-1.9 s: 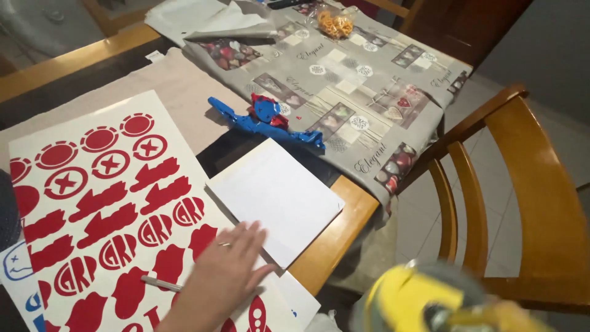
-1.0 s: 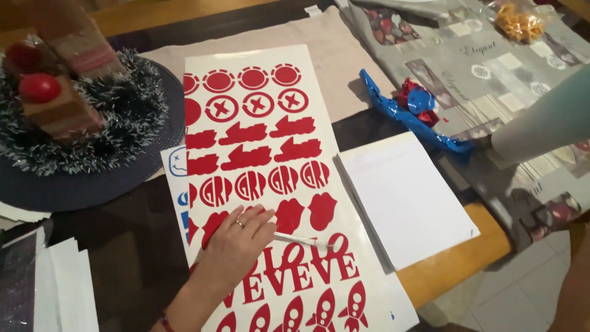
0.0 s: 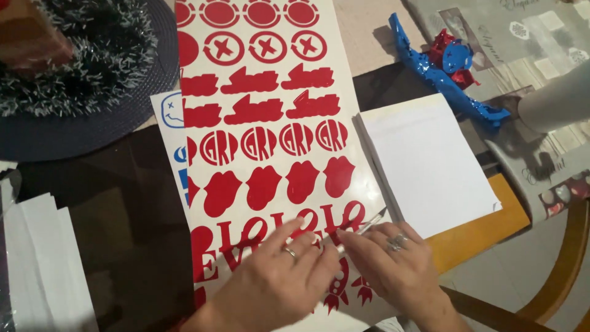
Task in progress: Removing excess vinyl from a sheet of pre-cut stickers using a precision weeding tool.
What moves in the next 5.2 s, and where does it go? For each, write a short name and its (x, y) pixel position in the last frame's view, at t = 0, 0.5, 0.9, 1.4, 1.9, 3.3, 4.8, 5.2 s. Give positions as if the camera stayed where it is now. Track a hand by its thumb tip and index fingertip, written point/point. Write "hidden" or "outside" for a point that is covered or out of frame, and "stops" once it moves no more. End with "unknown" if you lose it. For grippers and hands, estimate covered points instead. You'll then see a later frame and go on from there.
silver craft knife: (358, 232) (388, 218) (395, 217) (268, 244) (272, 242) (272, 241) (270, 233) (274, 233)
left hand: (336, 262)/(331, 248) (307, 280)/(298, 220) (287, 274)/(282, 224) (231, 243)/(201, 190) (229, 245)/(194, 189) (229, 244)/(204, 192) (227, 241)/(220, 205) (214, 204)/(215, 211)
right hand: (338, 265)/(350, 237) (360, 252)/(371, 213) (386, 244)/(380, 220) (270, 260)/(269, 250) (279, 246)/(272, 245) (276, 242)/(270, 246) (277, 237)/(261, 232) (279, 237)/(262, 234)

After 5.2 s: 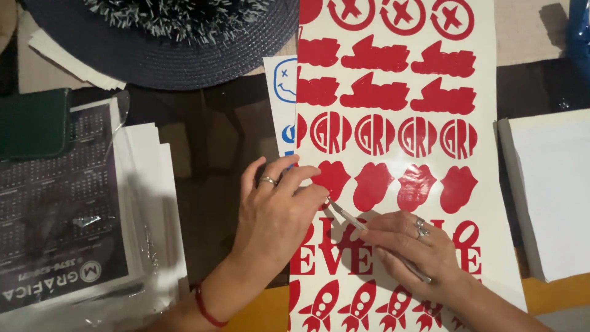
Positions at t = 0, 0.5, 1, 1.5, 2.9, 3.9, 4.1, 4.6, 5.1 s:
silver craft knife: (378, 240) (382, 243) (378, 244) (370, 238) (361, 233) (360, 230) (360, 229) (364, 230) (379, 252)
small red vinyl scrap: (328, 199) (324, 176) (308, 187) (306, 168) hidden hidden hidden hidden hidden
left hand: (316, 191)/(317, 199) (316, 174)/(316, 177) (294, 180)/(305, 190) (301, 171)/(303, 167) (289, 181)/(298, 163) (289, 180)/(300, 164) (298, 183)/(302, 168) (305, 182)/(302, 188) (309, 177)/(305, 173)
right hand: (381, 244)/(364, 236) (384, 246)/(367, 240) (384, 249)/(368, 244) (371, 252)/(357, 234) (367, 242)/(348, 228) (365, 236)/(346, 222) (365, 236)/(346, 222) (368, 236)/(349, 220) (386, 254)/(365, 252)

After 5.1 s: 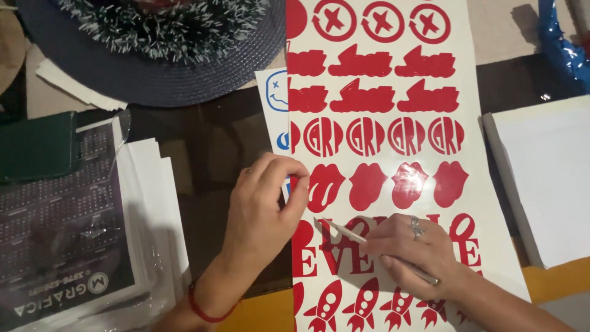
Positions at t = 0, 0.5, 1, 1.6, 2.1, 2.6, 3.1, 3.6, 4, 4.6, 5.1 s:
silver craft knife: (378, 249) (385, 253) (402, 237) (414, 223) (438, 208) (453, 206) (453, 208) (442, 205) (437, 214) (427, 211) (439, 209)
small red vinyl scrap: hidden hidden (324, 185) (330, 186) (371, 203) (402, 218) (402, 224) (400, 231) (398, 245) (397, 245) hidden
left hand: (305, 180)/(301, 177) (308, 187)/(298, 179) (316, 192)/(323, 186) (322, 192)/(328, 174) (370, 209)/(367, 163) (389, 226)/(396, 176) (387, 232)/(392, 178) (389, 241)/(394, 183) (387, 242)/(390, 183) (396, 244)/(392, 188) (390, 235)/(389, 193)
right hand: (385, 251)/(365, 250) (391, 252)/(370, 252) (409, 239)/(389, 236) (412, 233)/(397, 222) (409, 234)/(407, 218) (417, 231)/(426, 228) (427, 228)/(437, 239) (420, 230)/(427, 236) (414, 247)/(429, 248) (406, 253)/(416, 241) (421, 243)/(427, 236)

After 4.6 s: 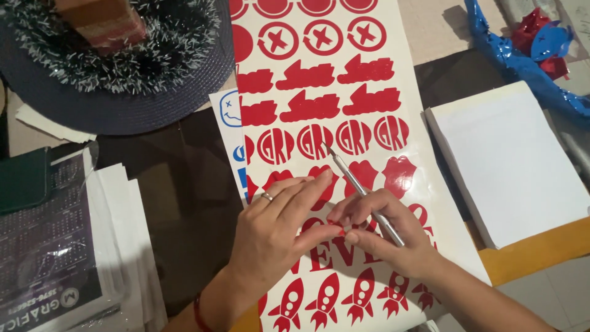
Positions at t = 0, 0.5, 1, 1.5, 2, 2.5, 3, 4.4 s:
silver craft knife: (364, 195) (373, 191) (365, 197) (368, 193) (380, 204) (334, 212) (343, 214) (341, 179)
left hand: (343, 228)/(327, 176) (337, 221)/(326, 181) (343, 227)/(334, 188) (335, 222)/(318, 179) (268, 211)/(270, 180) (260, 197)/(242, 163) (251, 191)/(243, 157) (252, 177)/(239, 149)
right hand: (349, 235)/(356, 223) (360, 224)/(364, 217) (346, 231)/(348, 225) (356, 228)/(354, 217) (387, 215)/(356, 207) (334, 222)/(330, 217) (337, 216)/(335, 215) (342, 182)/(328, 178)

